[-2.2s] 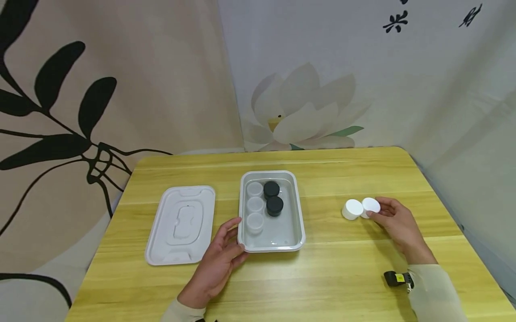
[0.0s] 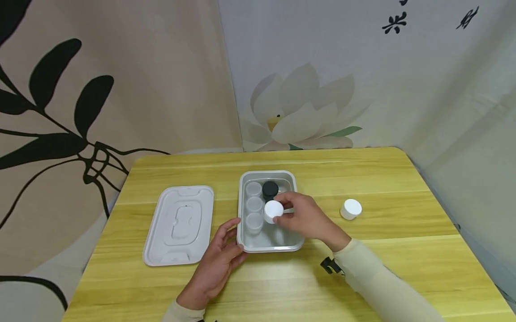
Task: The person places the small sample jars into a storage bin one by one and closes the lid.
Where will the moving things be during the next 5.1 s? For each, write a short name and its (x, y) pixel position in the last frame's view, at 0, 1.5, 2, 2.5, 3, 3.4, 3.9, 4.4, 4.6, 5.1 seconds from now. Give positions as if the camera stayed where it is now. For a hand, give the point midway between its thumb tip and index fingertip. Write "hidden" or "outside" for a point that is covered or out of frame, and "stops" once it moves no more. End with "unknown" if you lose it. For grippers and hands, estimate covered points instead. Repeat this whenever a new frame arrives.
small white jar: (273, 212) (271, 222) stops
small white jar: (351, 209) (351, 209) (351, 209) (351, 209) (351, 209) (351, 209) (351, 209) (347, 203) (344, 199) (324, 192)
right hand: (269, 212) (270, 222) (268, 220) (290, 199) (325, 195) (346, 196) (346, 206) (342, 201) (339, 196) (319, 190)

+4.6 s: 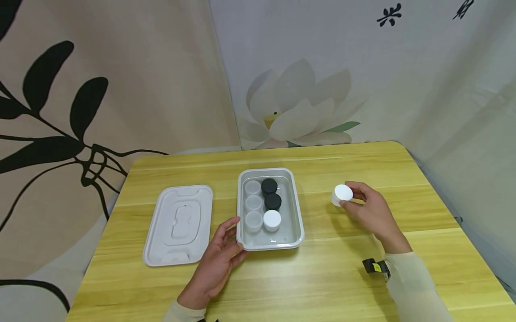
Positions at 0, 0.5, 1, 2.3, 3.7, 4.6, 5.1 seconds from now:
small white jar: (342, 195) (321, 188) (293, 201) (275, 231) (270, 236) stops
left hand: (237, 230) (236, 230) (236, 230) (237, 230) (236, 230) (214, 233) (171, 236)
right hand: (337, 192) (317, 187) (290, 201) (271, 231) (268, 233) (232, 235) (195, 247)

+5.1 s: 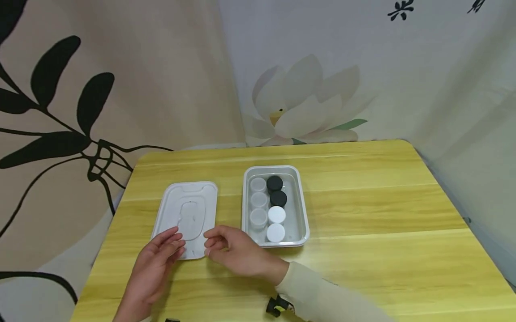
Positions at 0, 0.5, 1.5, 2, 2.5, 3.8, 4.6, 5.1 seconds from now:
white plastic bin lid: (185, 219) (185, 219) (179, 222) (169, 221) (183, 210) (272, 160) (276, 177) (275, 200)
left hand: (176, 232) (142, 243) (146, 245) (130, 249) (140, 235) (230, 182) (230, 176) (232, 195)
right hand: (200, 244) (204, 242) (202, 240) (194, 237) (210, 211) (305, 158) (311, 179) (306, 207)

